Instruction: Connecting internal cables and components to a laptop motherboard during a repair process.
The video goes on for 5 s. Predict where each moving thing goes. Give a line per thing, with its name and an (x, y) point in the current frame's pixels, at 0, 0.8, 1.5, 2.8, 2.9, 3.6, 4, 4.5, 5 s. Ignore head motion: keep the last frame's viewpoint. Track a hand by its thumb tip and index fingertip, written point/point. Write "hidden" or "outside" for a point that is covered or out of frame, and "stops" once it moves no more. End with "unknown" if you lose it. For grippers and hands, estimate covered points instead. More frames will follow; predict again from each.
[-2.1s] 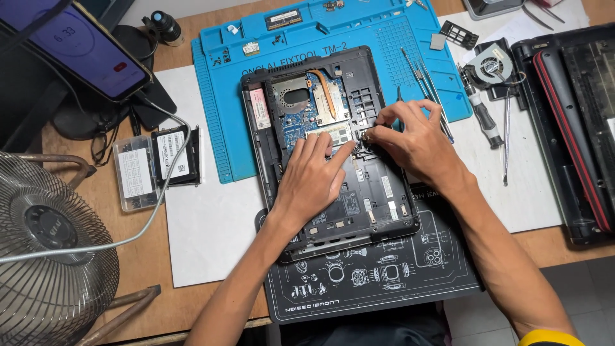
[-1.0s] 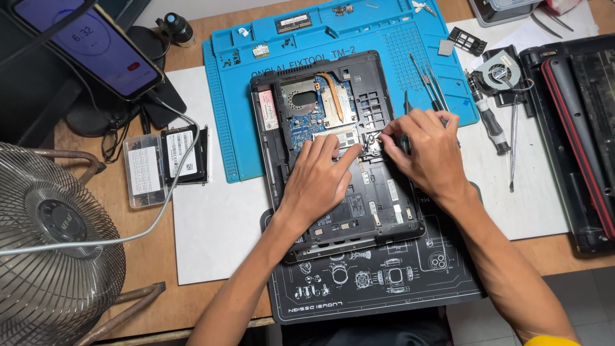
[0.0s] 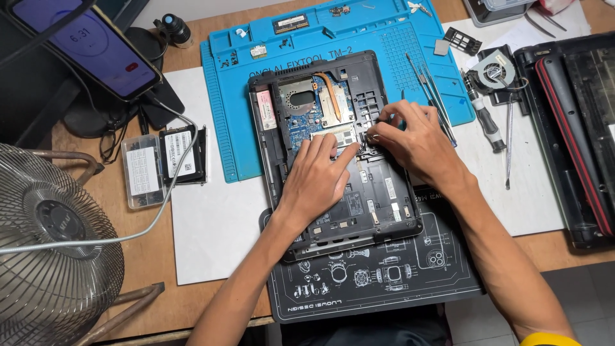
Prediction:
right hand: (375, 135)/(380, 137) (378, 134)/(378, 137) (381, 138)/(370, 133) (378, 141)/(382, 143) (381, 143)/(384, 144) (381, 151)/(385, 146) (377, 150)/(381, 145) (370, 145)/(372, 142) (370, 142)/(373, 139)

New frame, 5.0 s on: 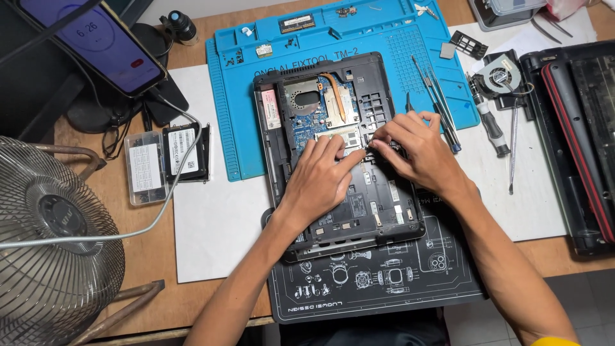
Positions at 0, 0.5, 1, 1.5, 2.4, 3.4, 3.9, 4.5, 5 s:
left hand: (343, 166)/(362, 156) (336, 162)/(355, 144) (336, 163)/(354, 153) (341, 162)/(363, 154) (339, 161)/(362, 158) (338, 161)/(359, 160) (339, 161)/(366, 157) (335, 159)/(355, 156) (329, 159)/(351, 154)
right hand: (375, 144)/(378, 141) (375, 144)/(379, 142) (376, 156)/(384, 157) (376, 148)/(385, 149) (370, 142)/(377, 142) (379, 145)/(383, 143) (373, 144)/(378, 141) stops

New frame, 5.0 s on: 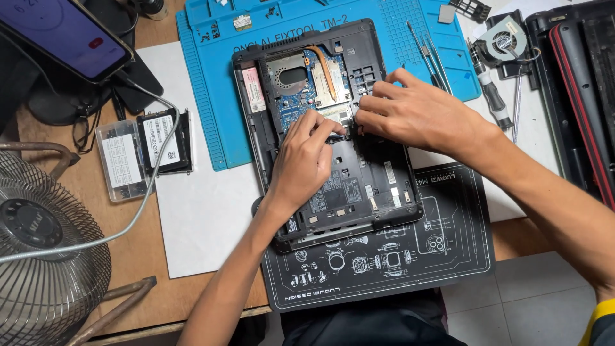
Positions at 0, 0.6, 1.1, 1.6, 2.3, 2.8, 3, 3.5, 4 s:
thin black antenna cables: (354, 129) (360, 129) (360, 127) (362, 124) (357, 125) (364, 124) (365, 124) (370, 122) (371, 120)
left hand: (319, 141)/(343, 134) (329, 142)/(354, 138) stops
right hand: (361, 124)/(371, 118) (363, 120)/(372, 116) (365, 117)/(372, 114) (366, 118)/(368, 113) (365, 120)/(360, 119) (368, 124)/(369, 112) (370, 124)/(371, 110) (372, 124)/(378, 116) (376, 118)/(382, 116)

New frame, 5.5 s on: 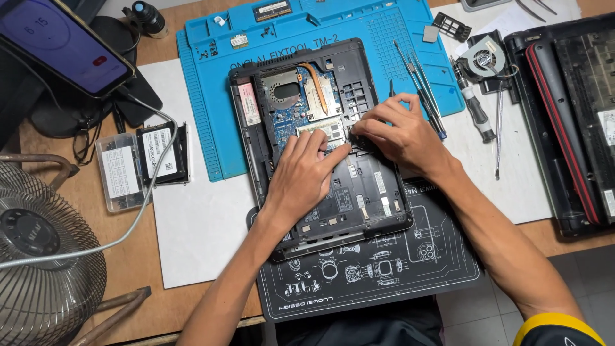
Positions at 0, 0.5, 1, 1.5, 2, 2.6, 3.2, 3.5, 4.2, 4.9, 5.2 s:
left hand: (319, 156)/(349, 148) (319, 156)/(349, 147) (319, 155)/(349, 147) (319, 156)/(351, 146) (326, 156)/(352, 138) (327, 157)/(348, 142) (324, 158)/(343, 147) (323, 158)/(340, 150) (304, 143)/(324, 135) (257, 73)/(267, 70) (247, 36)/(225, 36)
right hand: (359, 126)/(357, 131) (366, 127)/(362, 134) (365, 133)/(367, 133) (363, 129)/(357, 130) (366, 130)/(364, 131) (371, 127)/(368, 126) (419, 83)/(410, 77) (418, 80)/(413, 78) (406, 91)/(402, 88) (387, 111)/(383, 109) (390, 112)/(385, 104)

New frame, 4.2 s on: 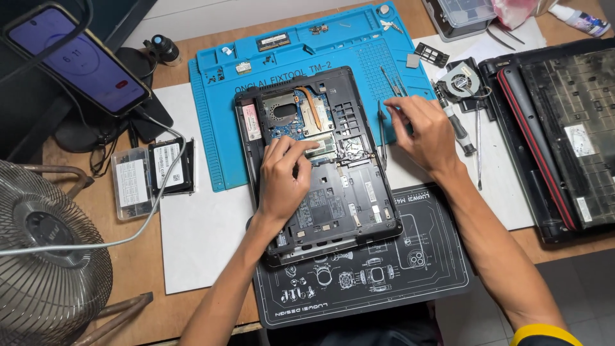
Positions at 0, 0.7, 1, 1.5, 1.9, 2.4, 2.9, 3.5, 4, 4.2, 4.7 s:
small wireless card with white label: (243, 67) (243, 67) (245, 66) (256, 55) (326, 120) (342, 123) (346, 127) (350, 129) (287, 133) (274, 134) (278, 136)
thin black antenna cables: (356, 157) (356, 157) (356, 157) (356, 157) (356, 157) (356, 149) (348, 146) (356, 157) (364, 155) stops
left hand: (298, 155)/(317, 148) (258, 95)/(267, 92) (251, 64)/(232, 64) (258, 54)/(249, 54) (331, 122)/(337, 111) (336, 127)/(342, 107) (343, 138)/(351, 116) (344, 132)/(358, 114) (278, 132)/(291, 118) (265, 133)/(279, 122) (266, 135)/(281, 126)
right hand: (390, 110)/(387, 107) (374, 127)/(370, 126) (377, 128)/(371, 121) (385, 120)/(379, 115) (383, 119)/(378, 119) (359, 149)/(361, 138) (358, 147)/(352, 145) (378, 126)/(373, 122) (370, 155)/(373, 149) stops

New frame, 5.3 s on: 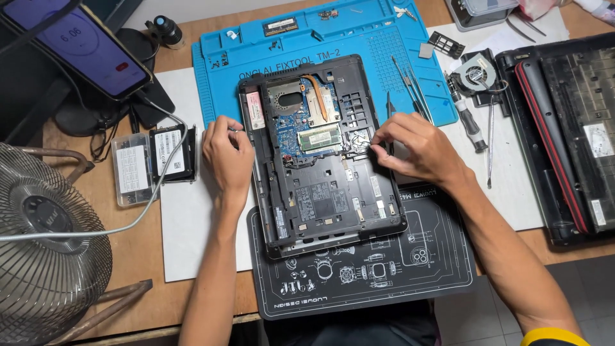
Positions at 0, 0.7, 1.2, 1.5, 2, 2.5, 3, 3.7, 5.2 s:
thin black antenna cables: (368, 146) (367, 148) (364, 155) (360, 158) (362, 157) (363, 155) (361, 151) stops
left hand: (232, 135)/(238, 132) (235, 130)/(234, 130) (330, 157)/(332, 154) (337, 161)/(350, 153) (340, 166)/(358, 151) (339, 164)/(357, 149) (339, 163)/(358, 149) (334, 160)/(349, 152) (340, 162)/(355, 157)
right hand: (374, 146)/(378, 145) (374, 144)/(375, 142) (370, 156)/(373, 155) (366, 163)/(373, 162) (366, 163)/(372, 159) (365, 161)/(370, 149) (366, 152)/(370, 148) stops

